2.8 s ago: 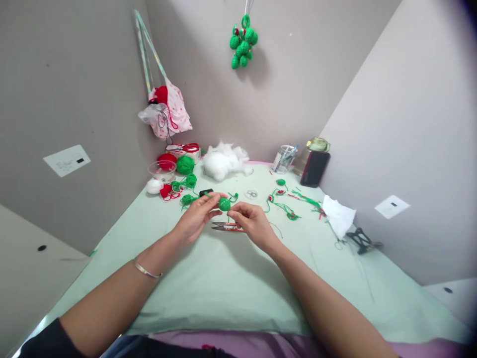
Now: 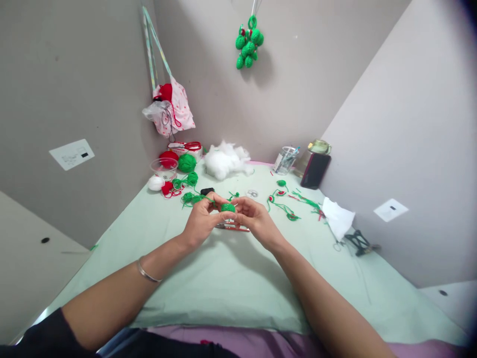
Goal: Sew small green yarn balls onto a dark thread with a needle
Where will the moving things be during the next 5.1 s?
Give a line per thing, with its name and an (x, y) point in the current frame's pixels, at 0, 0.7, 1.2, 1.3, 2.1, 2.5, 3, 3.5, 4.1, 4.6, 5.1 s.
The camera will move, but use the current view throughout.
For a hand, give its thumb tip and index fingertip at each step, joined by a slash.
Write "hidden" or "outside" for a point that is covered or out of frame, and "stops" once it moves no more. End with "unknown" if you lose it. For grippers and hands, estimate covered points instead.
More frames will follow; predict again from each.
small green yarn ball: (228, 209) (224, 218) (224, 219) (223, 218) (232, 222) (233, 218) (234, 211) (232, 213) (222, 196) (223, 198) (225, 200)
sewing needle with dark thread: (233, 205) (234, 210) (229, 215) (228, 215) (302, 178) (328, 188) (242, 205) (242, 210) (243, 201) (232, 207) (231, 208)
left hand: (235, 213)/(226, 206) (231, 222)/(224, 215) (231, 226)/(228, 220) (232, 225)/(228, 222) (237, 228)/(236, 221) (237, 222)/(238, 214) (233, 216)/(240, 206) (234, 221)/(234, 211) (225, 202)/(220, 191) (226, 203)/(218, 195) (228, 205)/(219, 198)
right hand: (231, 216)/(231, 207) (238, 210)/(233, 207) (231, 219)/(228, 218) (228, 218)/(227, 217) (302, 175)/(308, 183) (329, 181)/(335, 187) (242, 205)/(237, 214) (244, 211)/(240, 219) (248, 200)/(241, 205) (234, 210)/(234, 213) (233, 212)/(233, 214)

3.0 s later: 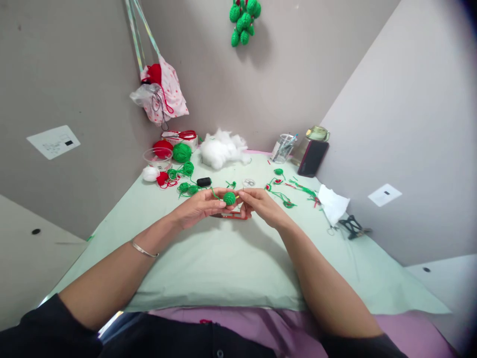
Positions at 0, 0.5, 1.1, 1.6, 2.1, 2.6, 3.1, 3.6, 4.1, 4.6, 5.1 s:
small green yarn ball: (230, 199) (228, 201) (218, 184) (219, 186) (221, 188) (221, 189) (225, 190) (222, 192) (224, 197) (223, 202) (224, 197)
sewing needle with dark thread: (238, 193) (237, 198) (239, 188) (227, 195) (226, 196) (227, 197) (228, 196) (229, 199) (230, 196) (266, 173) (259, 176)
left hand: (229, 203)/(236, 194) (230, 209)/(230, 199) (221, 190)/(216, 179) (222, 191)/(214, 183) (224, 193)/(215, 187) (226, 194)/(219, 186) (226, 193)/(222, 190) (227, 198)/(223, 189) (226, 203)/(230, 195) (224, 208)/(228, 197) (226, 201)/(225, 193)
right hand: (238, 192)/(233, 202) (239, 198)/(236, 207) (244, 188)/(237, 193) (230, 198)/(230, 201) (229, 199)/(229, 202) (228, 199)/(229, 204) (229, 198)/(231, 204) (228, 200)/(234, 200) (231, 197)/(231, 200) (268, 172)/(269, 177) (263, 177)/(260, 176)

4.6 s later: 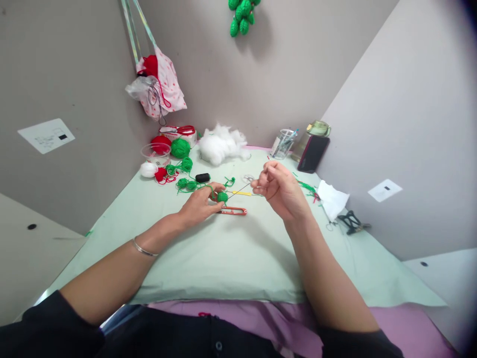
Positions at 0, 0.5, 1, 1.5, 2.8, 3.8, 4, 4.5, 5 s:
small green yarn ball: (222, 198) (222, 192) (223, 194) (223, 191) stops
sewing needle with dark thread: (265, 167) (258, 171) (230, 194) (233, 183) (248, 181) (229, 194) stops
left hand: (223, 204)/(227, 193) (225, 197)/(224, 189) (225, 200)/(225, 192) (226, 197)/(224, 188) (222, 188)/(224, 184) (221, 187)/(221, 184) (223, 189)/(221, 185) (220, 185)/(218, 181) (223, 189)/(221, 184)
right hand: (267, 166)/(267, 172) (261, 172)/(259, 170) (231, 197)/(231, 199) (239, 184)/(233, 183) (253, 182)/(253, 185) (230, 195)/(231, 199) (228, 195)/(231, 199) (230, 195)/(225, 194) (228, 195)/(231, 197)

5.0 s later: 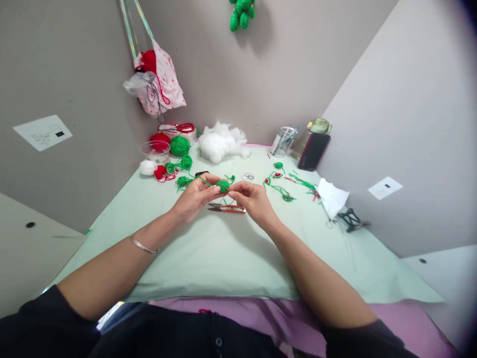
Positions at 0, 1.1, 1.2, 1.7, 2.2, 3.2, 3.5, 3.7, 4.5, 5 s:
small green yarn ball: (223, 186) (228, 200) (227, 199) (224, 189) (224, 189) (225, 192) (224, 192) (224, 191) (224, 194) (213, 186)
sewing needle with dark thread: (228, 191) (320, 149) (298, 153) (233, 189) (232, 190) (232, 192) (231, 191) (230, 190) (227, 190) (285, 190)
left hand: (223, 187)/(221, 182) (231, 200)/(231, 196) (230, 198)/(231, 194) (226, 191)/(228, 183) (225, 192)/(228, 184) (227, 198)/(227, 188) (228, 200)/(223, 189) (229, 199)/(222, 188) (231, 201)/(229, 194) (220, 192)/(219, 183)
right hand: (228, 193)/(231, 194) (316, 147)/(310, 157) (300, 152)/(296, 157) (239, 190)/(235, 192) (238, 191)/(235, 195) (234, 192)/(233, 195) (232, 193)/(232, 195) (232, 192)/(231, 193) (234, 193)/(227, 195) (279, 190)/(277, 197)

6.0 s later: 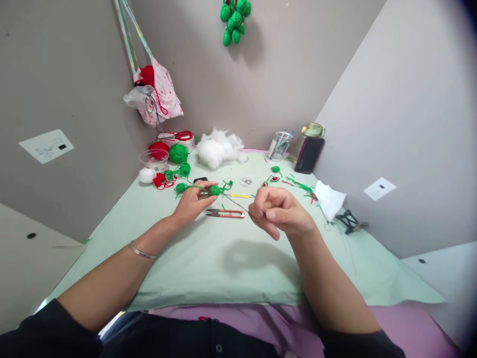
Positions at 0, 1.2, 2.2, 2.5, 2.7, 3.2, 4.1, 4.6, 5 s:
sewing needle with dark thread: (265, 214) (228, 257) (229, 223) (222, 198) stops
left hand: (218, 197)/(218, 184) (219, 195)/(216, 185) (211, 184)/(211, 180) (216, 189)/(214, 181) (218, 191)/(216, 184) (219, 193)/(216, 186) (218, 193)/(215, 185) (220, 194)/(216, 187) (222, 197)/(218, 190)
right hand: (265, 214)/(259, 215) (231, 262)/(227, 258) (229, 225)/(226, 225) (224, 200)/(225, 203) stops

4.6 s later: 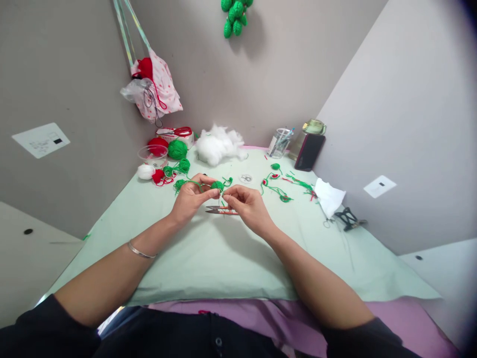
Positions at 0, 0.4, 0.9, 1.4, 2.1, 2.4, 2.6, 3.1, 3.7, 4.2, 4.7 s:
small green yarn ball: (217, 187) (220, 188) (219, 190) (222, 199) (227, 206) (230, 213) (232, 209) (227, 205) (222, 190) (218, 186) (217, 187)
sewing needle with dark thread: (222, 195) (223, 194) (224, 190) (227, 194) (272, 160) (301, 157) (293, 158) (284, 157) (260, 174) (228, 193) (226, 194)
left hand: (220, 191)/(216, 184) (222, 193)/(218, 187) (223, 194)/(218, 187) (228, 203)/(228, 195) (231, 212)/(232, 203) (232, 220)/(236, 212) (232, 215)/(237, 206) (230, 206)/(233, 203) (222, 193)/(225, 186) (218, 188)/(221, 181) (221, 192)/(220, 182)
right hand: (224, 197)/(225, 200) (225, 195)/(226, 201) (224, 198)/(228, 191) (226, 196)/(229, 198) (274, 158)/(275, 164) (302, 152)/(302, 160) (293, 155)/(296, 160) (288, 154)/(288, 159) (264, 172)/(261, 176) (231, 196)/(230, 201) (231, 200)/(230, 204)

